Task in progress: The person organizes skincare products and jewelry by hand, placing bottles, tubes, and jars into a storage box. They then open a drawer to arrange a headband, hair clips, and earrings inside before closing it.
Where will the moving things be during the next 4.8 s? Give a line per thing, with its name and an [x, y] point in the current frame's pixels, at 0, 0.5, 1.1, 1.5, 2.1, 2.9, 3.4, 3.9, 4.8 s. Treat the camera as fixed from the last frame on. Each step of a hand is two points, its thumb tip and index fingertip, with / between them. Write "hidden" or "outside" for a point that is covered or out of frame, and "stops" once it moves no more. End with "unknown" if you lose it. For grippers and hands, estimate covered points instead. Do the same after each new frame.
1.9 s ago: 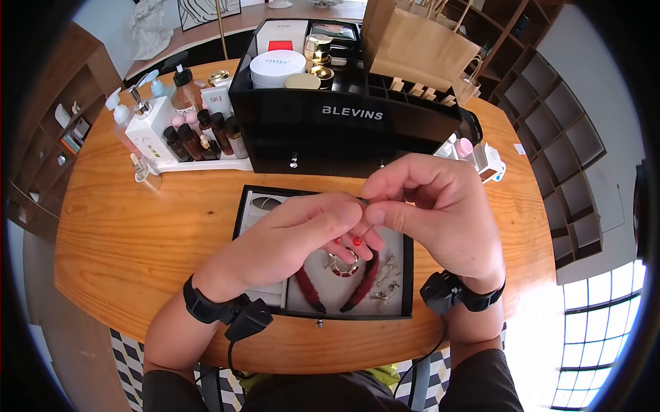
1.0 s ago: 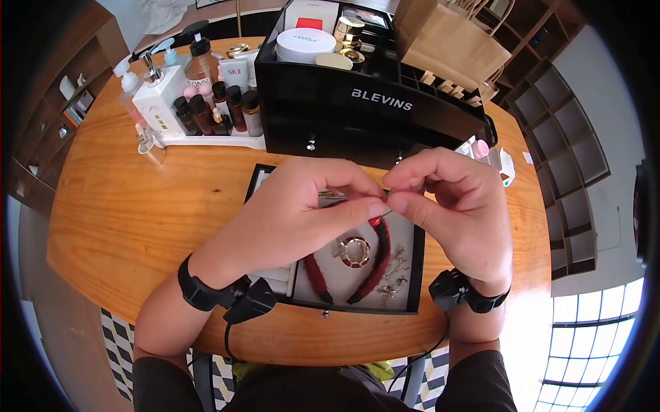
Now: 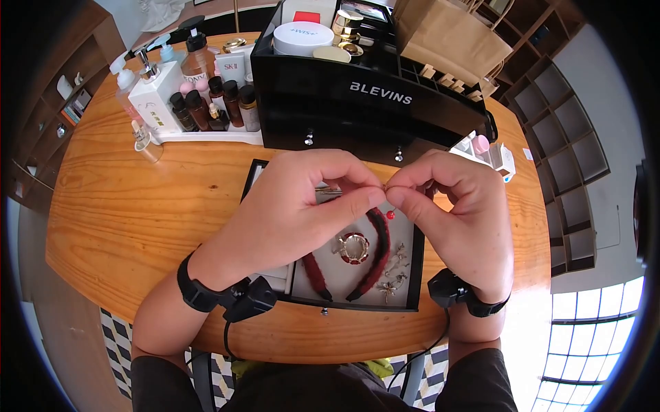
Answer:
dangling earring with two red beads: [390, 209] [382, 203] [379, 193] [365, 204] [355, 205] [348, 209] [347, 213] [346, 215] [346, 241]
left hand: [375, 201]/[372, 195] [370, 204]/[370, 197] [338, 155]/[346, 146] [225, 156]/[236, 162] [234, 160]/[243, 169] [236, 160]/[246, 172] stops
right hand: [398, 195]/[395, 185] [398, 195]/[399, 185] [404, 188]/[407, 182] [395, 193]/[397, 188] [373, 201]/[374, 194] [374, 201]/[374, 195] [374, 201]/[373, 195] [370, 204]/[368, 200] [364, 214]/[364, 209]

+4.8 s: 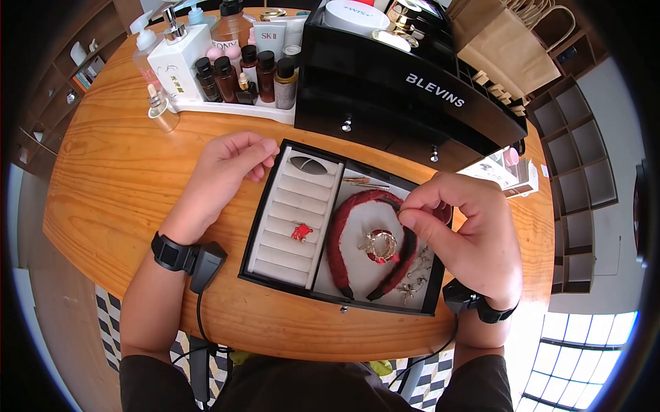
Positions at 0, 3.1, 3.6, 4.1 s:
dangling earring with two red beads: [390, 243] [370, 223] [370, 230] [375, 237]

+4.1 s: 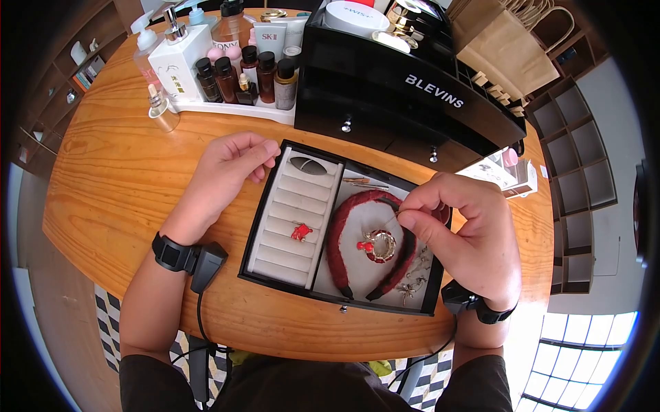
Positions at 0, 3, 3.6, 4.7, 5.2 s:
dangling earring with two red beads: [374, 237] [378, 200] [422, 256] [411, 216] [333, 231]
left hand: [272, 145]/[278, 155] [272, 146]/[278, 155] [339, 173]/[352, 174] [416, 242]/[434, 210] [406, 234]/[419, 218]
right hand: [413, 217]/[411, 212] [409, 224]/[410, 218] [428, 236]/[430, 230] [447, 194]/[448, 193] [439, 216]/[438, 209]

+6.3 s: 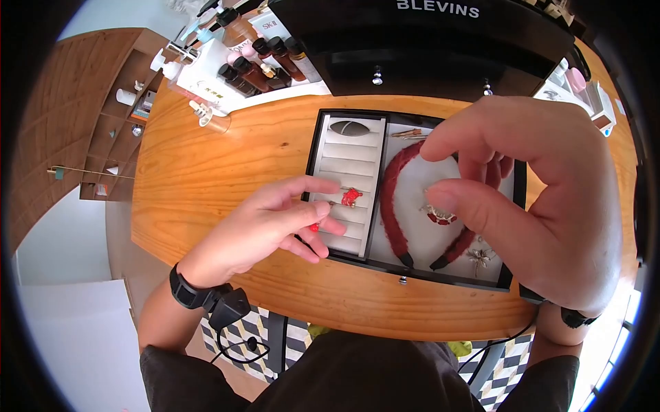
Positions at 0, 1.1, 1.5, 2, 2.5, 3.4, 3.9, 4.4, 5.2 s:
dangling earring with two red beads: [317, 221] [320, 202] [325, 210] [325, 218] [325, 225] [327, 226] [329, 226] [328, 225] [321, 226]
left hand: [328, 201]/[336, 192] [309, 180]/[333, 177] [315, 195]/[334, 187] [313, 218]/[329, 198] [317, 222]/[332, 204] [325, 253]/[334, 236] [310, 210]/[320, 199] [314, 207]/[327, 198] [313, 221]/[326, 211]
right hand: [439, 198]/[437, 162] [454, 217]/[458, 188] [448, 222]/[454, 193] [443, 227]/[449, 198] [440, 227]/[445, 199] [407, 245]/[412, 219] [417, 243]/[416, 217] [431, 226]/[422, 202] [456, 216]/[444, 177]

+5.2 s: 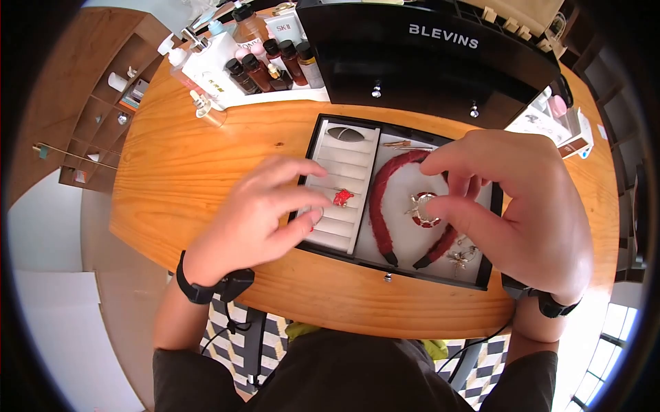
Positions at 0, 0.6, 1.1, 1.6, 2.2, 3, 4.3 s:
red knot tassel earring: [341, 197] [341, 197] [357, 174] [413, 174] [403, 162] [414, 142] [419, 149]
left hand: [310, 215]/[323, 206] [330, 200]/[332, 191] [339, 170]/[340, 167] [382, 170]/[383, 159] [387, 157]/[394, 138] [378, 139]/[388, 119] [391, 131]/[394, 122]
right hand: [448, 210]/[440, 176] [543, 167]/[528, 177] [533, 162]/[521, 171] [463, 164]/[448, 128] [411, 169]/[397, 156] [426, 152]/[413, 140] [413, 174]/[395, 117]

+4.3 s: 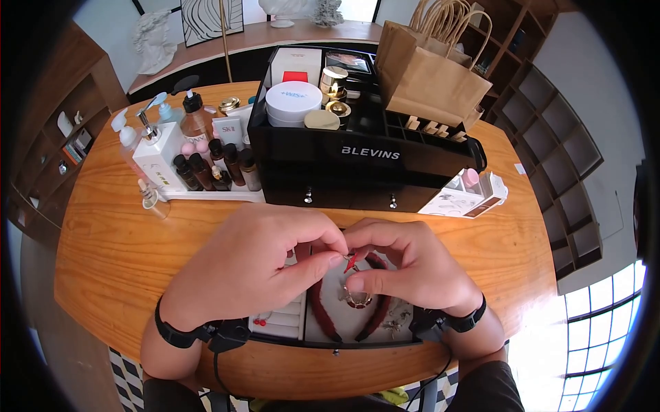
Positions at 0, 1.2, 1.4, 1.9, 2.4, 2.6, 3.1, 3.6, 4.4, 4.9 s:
red knot tassel earring: [351, 262] [339, 244] [338, 241] [339, 238] [340, 236] [337, 229] [330, 216] [327, 213] stops
left hand: [331, 260]/[333, 252] [322, 225]/[321, 222] [322, 224]/[320, 220] [323, 220]/[320, 219] [319, 218]/[318, 216] [318, 213]/[316, 210] [307, 199]/[305, 201] [302, 197]/[303, 197] stops
right hand: [349, 286]/[332, 243] [354, 251]/[332, 259] [354, 257]/[333, 258] [354, 254]/[334, 260] [355, 258]/[340, 263] unknown

